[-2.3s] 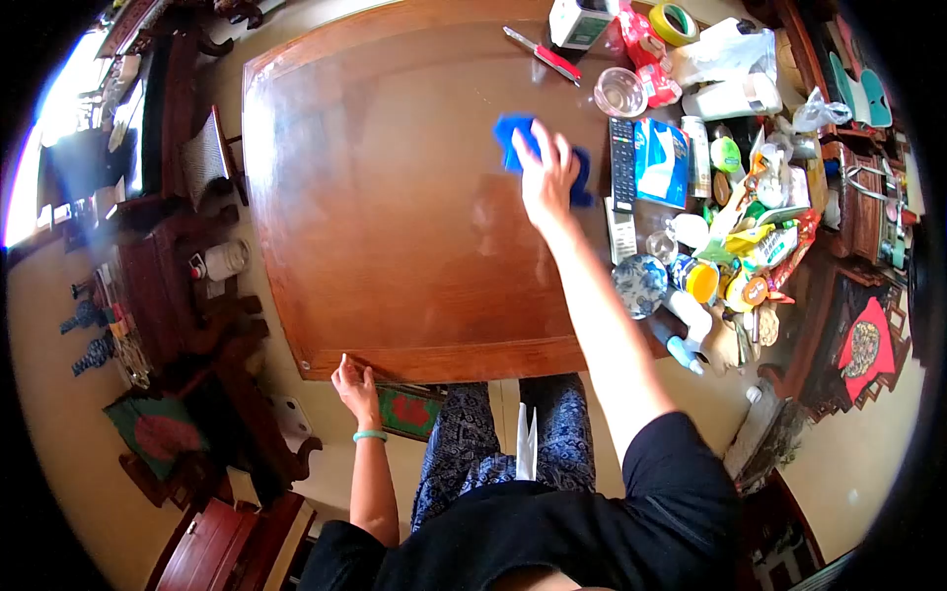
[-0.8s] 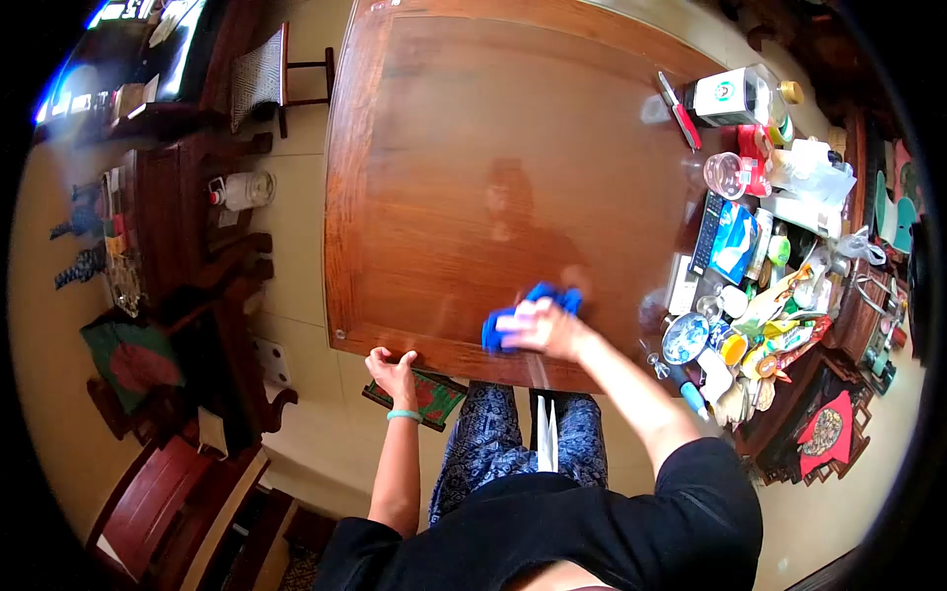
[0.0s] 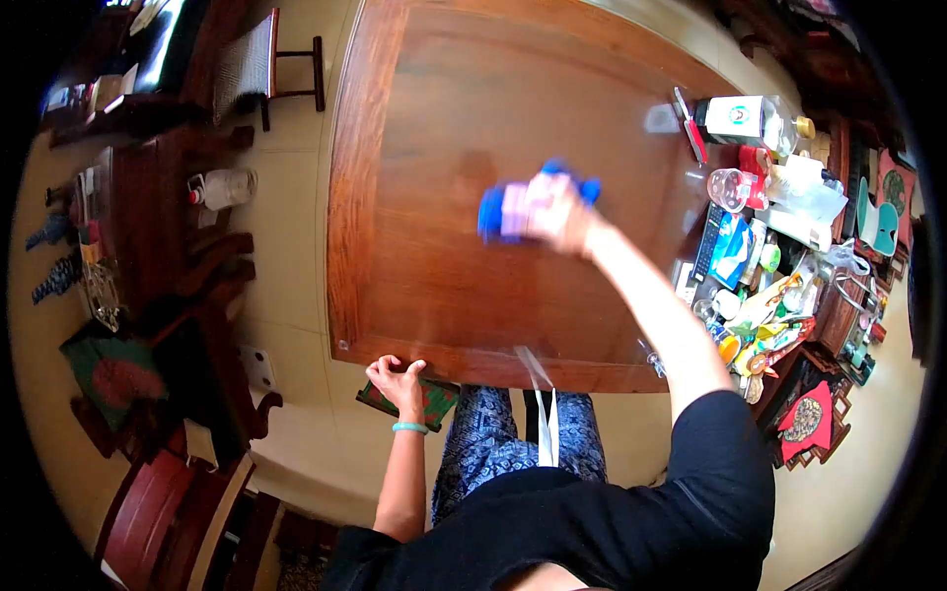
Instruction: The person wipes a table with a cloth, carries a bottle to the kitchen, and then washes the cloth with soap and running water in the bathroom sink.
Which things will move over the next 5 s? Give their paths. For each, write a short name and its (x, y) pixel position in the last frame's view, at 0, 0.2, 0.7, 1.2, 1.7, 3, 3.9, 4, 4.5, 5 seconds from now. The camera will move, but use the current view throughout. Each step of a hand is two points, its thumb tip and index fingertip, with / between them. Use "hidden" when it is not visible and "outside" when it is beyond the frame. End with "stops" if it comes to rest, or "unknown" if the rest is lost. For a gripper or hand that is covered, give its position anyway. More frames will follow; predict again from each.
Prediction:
blue cleaning cloth: (536, 202) (552, 77) (553, 356) (557, 288) (523, 353) (622, 363) (609, 354) stops
dark sauce bottle with gold cap: (747, 120) (747, 120) (747, 120) (747, 120) (747, 120) (747, 120) (790, 188) (758, 335) (449, 588) outside
left hand: (419, 361)/(396, 364) (420, 362)/(398, 365) (416, 359)/(397, 364) (409, 362)/(389, 368) (412, 380)/(407, 371) (743, 164)/(764, 105) (802, 256)/(837, 177) (770, 418)/(814, 363) outside outside
right hand: (533, 219)/(510, 225) (543, 77)/(517, 64) (549, 373)/(531, 376) (548, 289)/(530, 289) (518, 376)/(514, 381) (612, 378)/(604, 377) (622, 427)/(625, 416) (624, 433)/(624, 423) (559, 504)/(543, 506) outside

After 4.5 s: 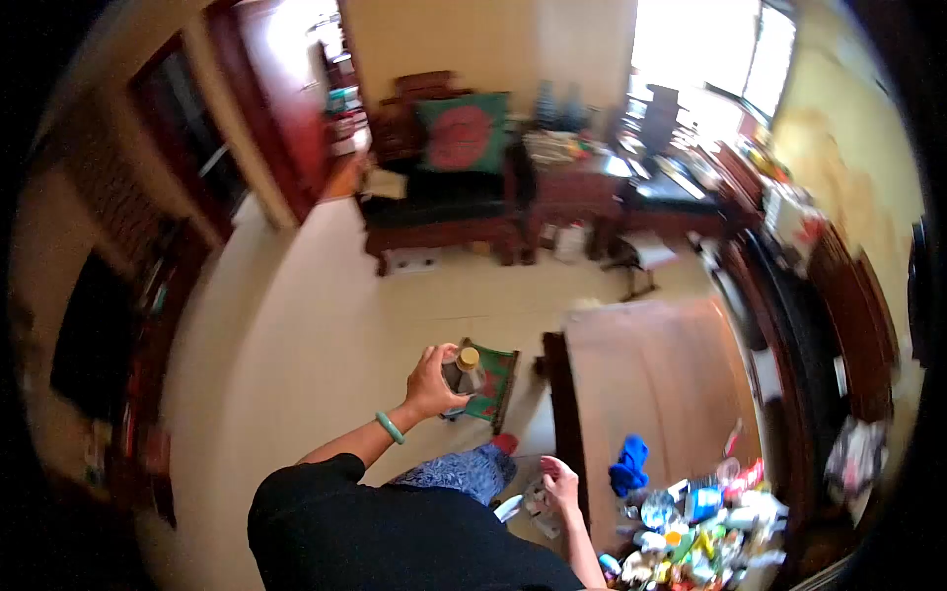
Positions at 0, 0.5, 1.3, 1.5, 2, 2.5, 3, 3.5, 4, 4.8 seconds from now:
dark sauce bottle with gold cap: (465, 375) (251, 388) (185, 255) (181, 242) (188, 195) (198, 177) (222, 144) (244, 118) (255, 103) (263, 107)
left hand: (468, 394)/(453, 347) (226, 392)/(192, 359) (169, 246)/(158, 240) (164, 237)/(156, 232) (169, 193)/(167, 188) (167, 206)/(167, 206) (213, 148)/(215, 147) (223, 128)/(224, 127) (237, 116)/(238, 116) (244, 113)/(244, 114)
right hand: (547, 473)/(545, 458) (260, 434)/(257, 391) (181, 267)/(187, 256) (176, 254)/(180, 243) (176, 200)/(183, 194) (189, 178)/(194, 174) (213, 146)/(219, 142) (236, 119)/(242, 115) (249, 104)/(254, 101) (260, 108)/(262, 105)

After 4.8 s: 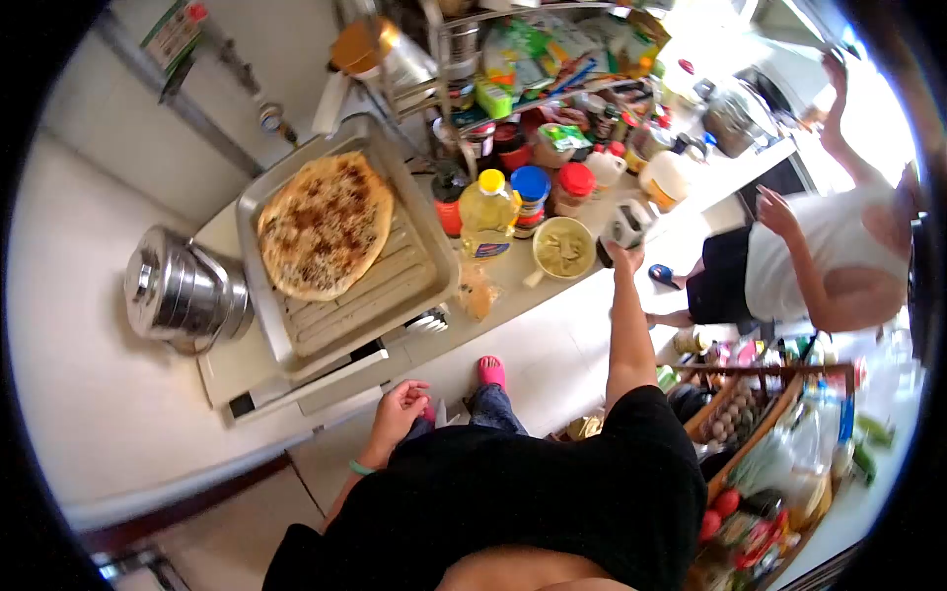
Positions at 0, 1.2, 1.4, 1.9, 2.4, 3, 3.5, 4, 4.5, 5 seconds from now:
left hand: (425, 400)/(428, 388) (245, 550)/(242, 548) (239, 556)/(239, 553) (268, 573)/(274, 571) (196, 564)/(197, 562) outside outside outside outside outside
right hand: (607, 240)/(629, 230) (294, 489)/(292, 486) (265, 500)/(266, 495) (201, 547)/(203, 546) (181, 539)/(182, 534) (184, 581)/(185, 579) outside outside outside outside

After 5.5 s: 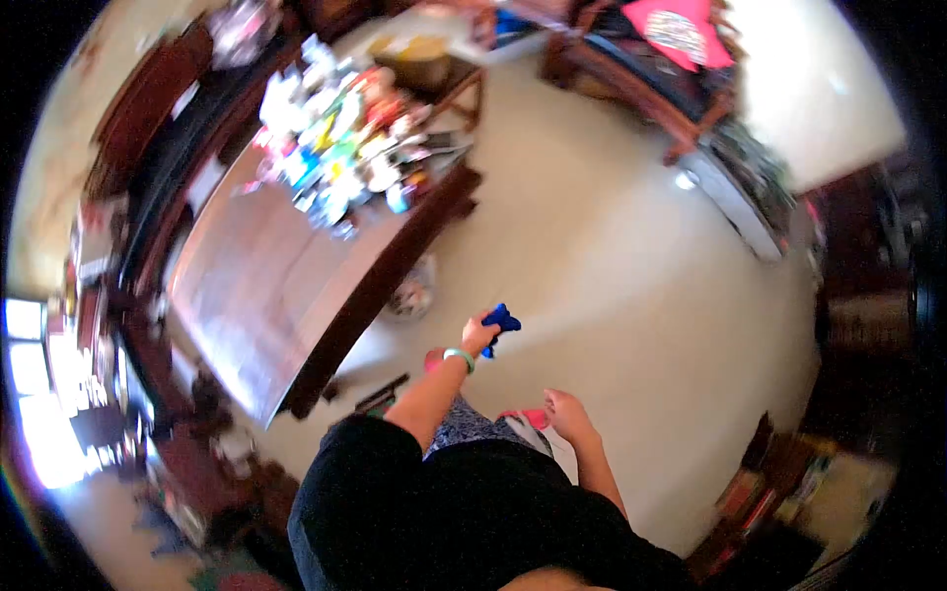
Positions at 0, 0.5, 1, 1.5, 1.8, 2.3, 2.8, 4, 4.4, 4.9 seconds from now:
blue cleaning cloth: (497, 325) (666, 333) (805, 390) (834, 353) (834, 304) (865, 290) (856, 225) (820, 103) (801, 64) (764, 34)
left hand: (496, 327)/(493, 313) (670, 322)/(666, 325) (811, 382)/(806, 389) (837, 346)/(834, 352) (836, 297)/(833, 302) (866, 287)/(863, 288) (858, 220)/(855, 224) (818, 98)/(817, 100) (799, 60)/(799, 61) (763, 31)/(763, 30)
right hand: (541, 407)/(544, 391) (708, 451)/(709, 441) (691, 473)/(687, 474) (785, 411)/(782, 413) (832, 340)/(829, 341) (821, 346)/(820, 348) (843, 255)/(842, 257) (816, 125)/(816, 127) (799, 102)/(798, 104) (750, 7)/(748, 4)

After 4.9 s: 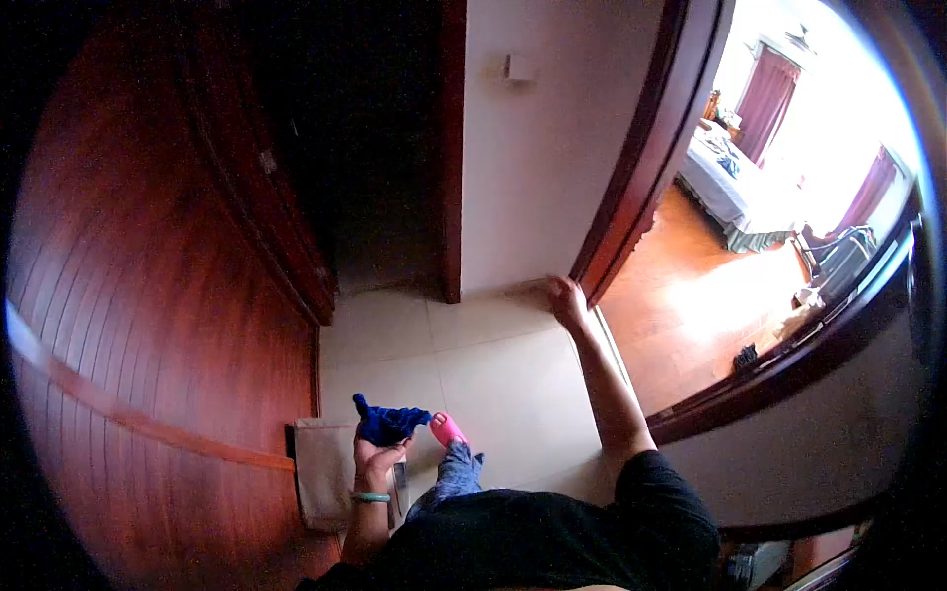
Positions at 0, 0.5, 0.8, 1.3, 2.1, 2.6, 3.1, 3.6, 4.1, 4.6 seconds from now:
blue cleaning cloth: (388, 423) (371, 268) (360, 228) (388, 208) (495, 161) (499, 164) (491, 168) (491, 173) (492, 158) (490, 164)
chrome faucet lever: hidden hidden hidden (482, 133) (520, 120) (531, 133) (534, 141) stops
left hand: (373, 411)/(387, 407) (356, 261)/(371, 260) (353, 225)/(355, 223) (379, 200)/(391, 204) (488, 153)/(500, 160) (498, 158)/(507, 166) (499, 153)/(499, 159) (502, 171)/(501, 179) (502, 153)/(502, 163) (496, 158)/(501, 164)
right hand: (548, 293)/(550, 277) (516, 118)/(533, 107) (500, 107)/(519, 101) (462, 282)/(470, 288) (526, 134)/(517, 143) (534, 139)/(529, 144) (499, 174)/(502, 182) (504, 163)/(504, 170) (502, 153)/(503, 159) (500, 160)/(500, 163)

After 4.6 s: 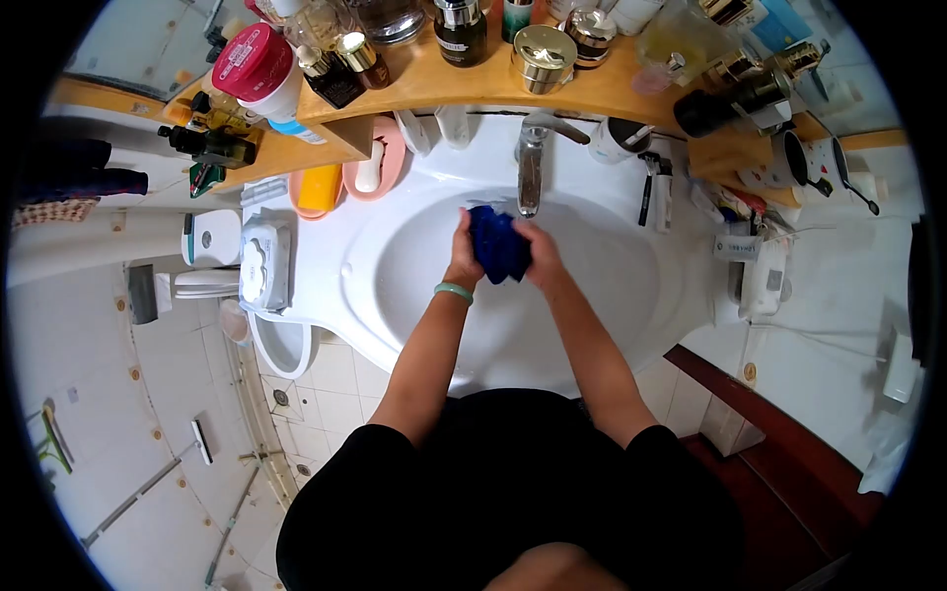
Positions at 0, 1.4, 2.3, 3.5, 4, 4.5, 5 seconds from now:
blue cleaning cloth: (499, 244) (505, 230) (508, 247) (523, 235) (485, 269) (477, 271) (477, 271)
yellow soap bar: (318, 186) (318, 186) (318, 186) (318, 186) (318, 186) (334, 159) (380, 222)
left hand: (465, 209)/(493, 209) (471, 209)/(478, 196) (504, 216)/(515, 224) (482, 233)/(481, 220) (432, 292)/(441, 284) (340, 177)/(303, 154) (397, 247)/(347, 221)
right hand: (512, 223)/(508, 218) (538, 222)/(544, 190) (484, 259)/(502, 247) (561, 248)/(577, 238) (536, 180)/(546, 144) (560, 212)/(571, 169) (497, 310)/(499, 284)

